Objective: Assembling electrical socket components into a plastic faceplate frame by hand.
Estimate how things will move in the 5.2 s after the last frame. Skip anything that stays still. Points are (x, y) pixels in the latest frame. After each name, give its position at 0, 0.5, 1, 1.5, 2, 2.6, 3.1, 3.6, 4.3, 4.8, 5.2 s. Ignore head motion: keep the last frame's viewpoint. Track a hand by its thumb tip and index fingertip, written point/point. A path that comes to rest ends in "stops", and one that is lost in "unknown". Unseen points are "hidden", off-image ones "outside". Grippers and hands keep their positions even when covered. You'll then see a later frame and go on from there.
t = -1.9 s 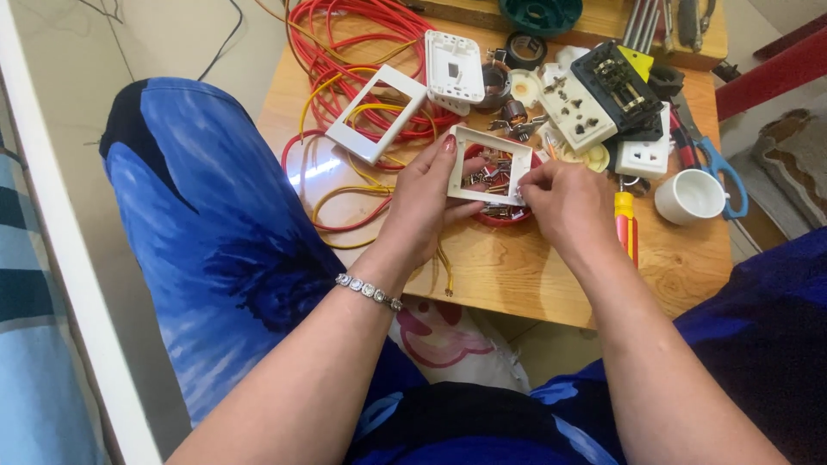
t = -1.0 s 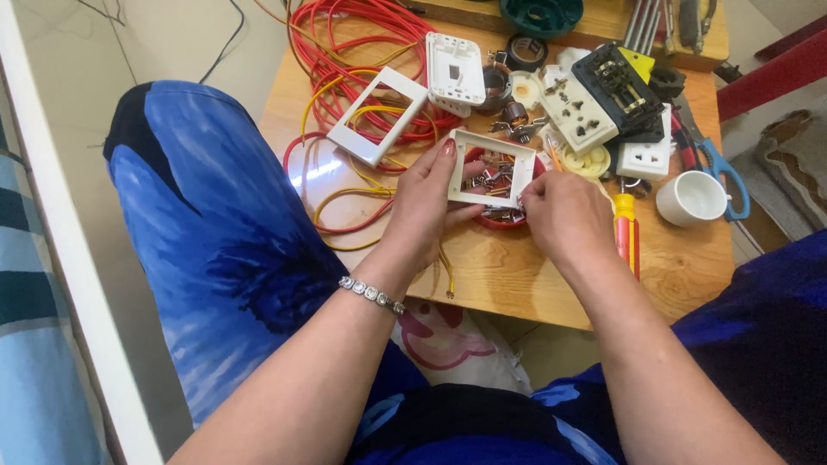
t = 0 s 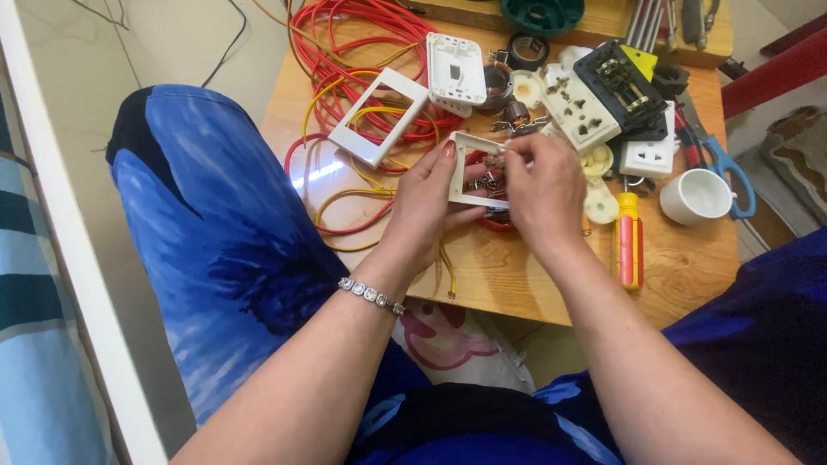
white plastic faceplate frame: (487, 172) (482, 172) (483, 172) (484, 172) (506, 164) (497, 152) (487, 152) (488, 155) (498, 153) (505, 144) (515, 158)
small white wad: (503, 147) (474, 146) (490, 150) (498, 148) (557, 134) (520, 123) (486, 126) (492, 126) (561, 122) (564, 100) (561, 109)
left hand: (447, 144)/(451, 140) (447, 144)/(453, 138) (446, 145)/(451, 141) (443, 146)/(448, 141) (465, 149)/(476, 128) (472, 143)/(475, 126) (468, 145)/(473, 127) (467, 145)/(470, 129) (444, 138)/(453, 133) (447, 161)/(448, 132) (480, 145)/(485, 151)
right hand: (513, 158)/(511, 156) (482, 153)/(485, 148) (500, 152)/(497, 150) (507, 158)/(508, 157) (567, 140)/(566, 123) (534, 124)/(522, 114) (508, 127)/(488, 118) (507, 125)/(493, 117) (569, 128)/(556, 118) (568, 106)/(563, 96) (569, 111)/(559, 95)

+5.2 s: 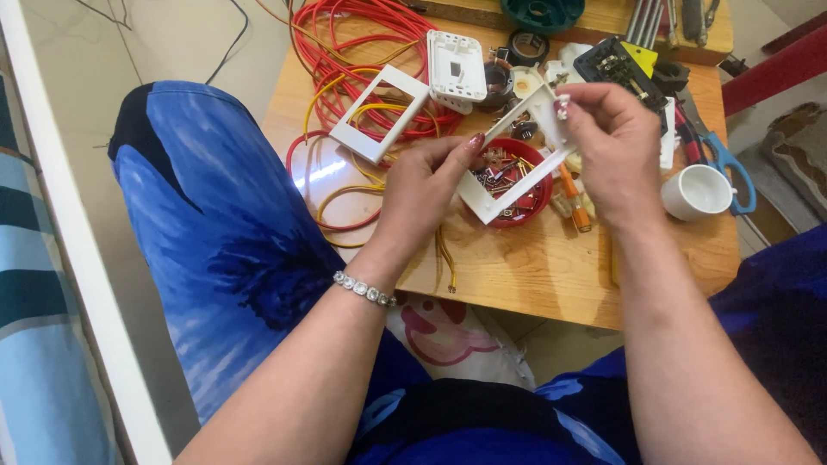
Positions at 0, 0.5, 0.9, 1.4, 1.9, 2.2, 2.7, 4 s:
white plastic faceplate frame: (514, 154) (483, 198) (486, 210) (469, 206) (474, 211) (467, 202) (476, 204) (476, 197)
small white wad: (561, 105) (501, 138) (499, 143) (502, 158) (499, 158) (502, 158) (500, 152) (510, 144)
left hand: (479, 141)/(485, 147) (479, 141)/(486, 143) (480, 160)/(489, 143) (455, 154)/(463, 142) (467, 163)/(475, 154) (456, 155)/(465, 139) (459, 156)/(470, 137) (441, 132)/(450, 144)
right hand: (569, 106)/(559, 91) (509, 145)/(502, 127) (505, 150)/(505, 129) (505, 166)/(504, 151) (503, 169)/(504, 148) (508, 168)/(507, 147) (508, 163)/(507, 139) (519, 145)/(504, 136)

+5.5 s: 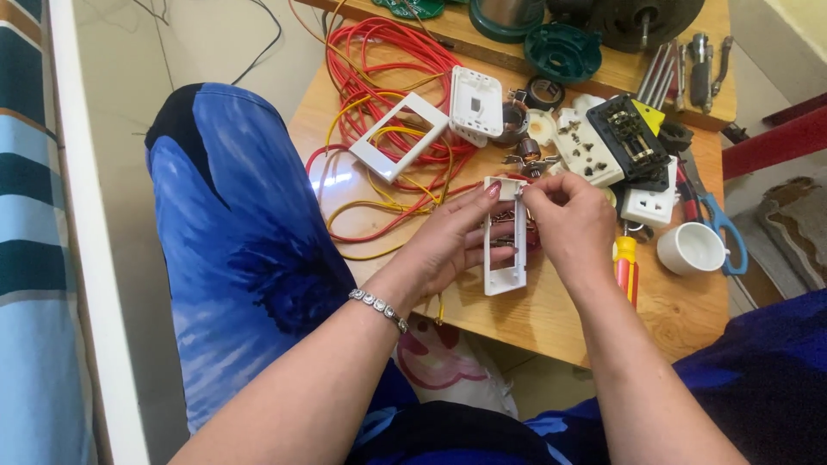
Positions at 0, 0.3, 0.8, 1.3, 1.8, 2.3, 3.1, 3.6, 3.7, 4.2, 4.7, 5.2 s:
white plastic faceplate frame: (505, 235) (510, 233) (515, 238) (522, 231) (522, 219) (520, 219) (524, 210) (530, 207) (530, 208) (534, 218) (537, 219) (532, 232)
small white wad: (519, 187) (524, 188) (527, 184) (519, 184) (515, 185) (522, 176) (536, 179) (529, 193) (530, 192) (550, 181) (557, 175) (524, 182)
left hand: (499, 183)/(499, 183) (490, 173)/(497, 183) (487, 160)/(506, 177) (508, 202)/(510, 176) (516, 222)/(506, 178) (502, 201)/(503, 182) (506, 202)/(501, 177) (508, 217)/(496, 178) (509, 220)/(500, 179) (512, 238)/(519, 186) (523, 229)/(525, 184) (518, 198)/(515, 186)
right hand: (529, 197)/(532, 195) (533, 196)/(532, 186) (534, 190)/(524, 176) (531, 192)/(522, 172) (527, 192)/(517, 173) (532, 183)/(530, 171) (546, 184)/(545, 173) (535, 202)/(533, 192) (537, 202)/(536, 191) (559, 190)/(558, 179) (568, 187)/(567, 176) (535, 191)/(523, 175)

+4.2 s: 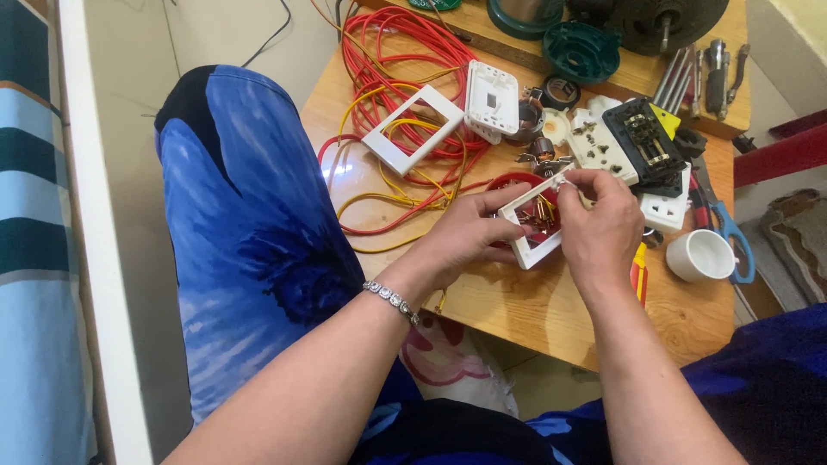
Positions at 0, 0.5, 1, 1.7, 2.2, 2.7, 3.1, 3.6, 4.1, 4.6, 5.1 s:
white plastic faceplate frame: (541, 217) (546, 218) (540, 230) (540, 223) (531, 225) (529, 228) (524, 230) (531, 231) stops
small white wad: (560, 180) (567, 174) (534, 179) (535, 174) (537, 174) (526, 178) (516, 188) (533, 183) (542, 182) stops
left hand: (520, 235)/(529, 184) (532, 226)/(534, 181) (529, 195)/(524, 183) (537, 208)/(525, 171) (527, 227)/(530, 191) (524, 226)/(530, 198) (520, 212)/(523, 198) (523, 216)/(529, 196) stops
right hand: (568, 190)/(567, 179) (578, 187)/(577, 176) (546, 189)/(534, 173) (543, 183)/(538, 168) (554, 184)/(543, 167) (538, 193)/(537, 172) (525, 195)/(519, 181) (546, 193)/(542, 183) (554, 193)/(554, 189) stops

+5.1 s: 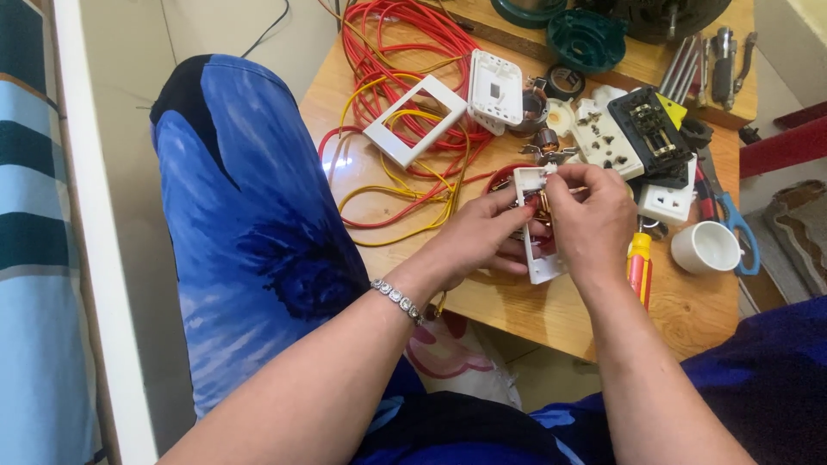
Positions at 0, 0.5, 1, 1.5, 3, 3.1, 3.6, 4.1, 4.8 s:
small white wad: (549, 171) (548, 172) (542, 176) (546, 175) (558, 167) (572, 162) (542, 179) (538, 190) (541, 218)
left hand: (531, 210)/(530, 186) (528, 208)/(530, 187) (526, 208)/(527, 188) (526, 209)/(527, 188) (522, 202)/(527, 187) (511, 195)/(514, 184) (513, 202)/(513, 188) (512, 201)/(514, 186) (506, 198)/(511, 190)
right hand: (554, 183)/(558, 178) (553, 186)/(557, 178) (547, 189)/(551, 181) (558, 185)/(558, 181) (564, 181)/(562, 172) (582, 173)/(579, 165) (548, 184)/(547, 178) (551, 196)/(551, 195) (555, 222)/(551, 225)

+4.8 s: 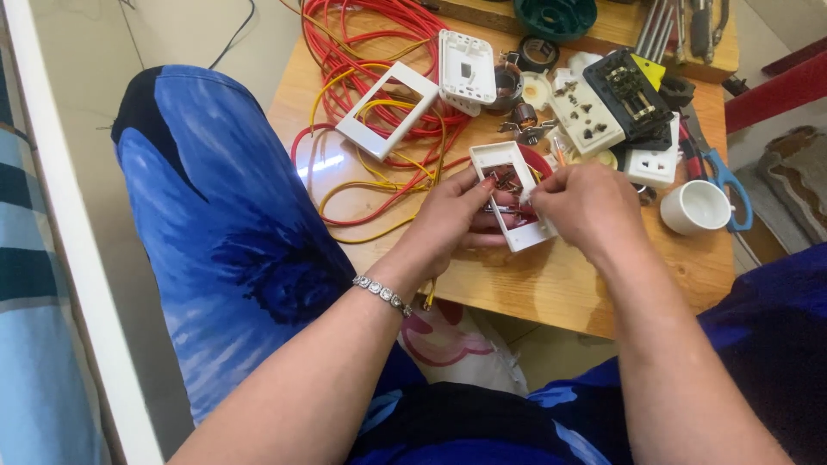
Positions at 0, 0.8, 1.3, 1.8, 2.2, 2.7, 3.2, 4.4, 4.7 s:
white plastic faceplate frame: (513, 195) (506, 184) (501, 174) stops
small white wad: (527, 196) (521, 180) (536, 202) (525, 165) (522, 181) (527, 193) (528, 199) (525, 207) (518, 213)
left hand: (488, 180)/(494, 171) (480, 171)/(482, 160) (477, 164)/(475, 149) stops
right hand: (541, 199)/(538, 202) (528, 186)/(524, 183) (550, 207)/(545, 205) (536, 172)/(535, 162) (533, 188)/(527, 172) (543, 198)/(534, 193) (544, 205)/(540, 199) (535, 211)/(533, 208) (530, 212)/(529, 213)

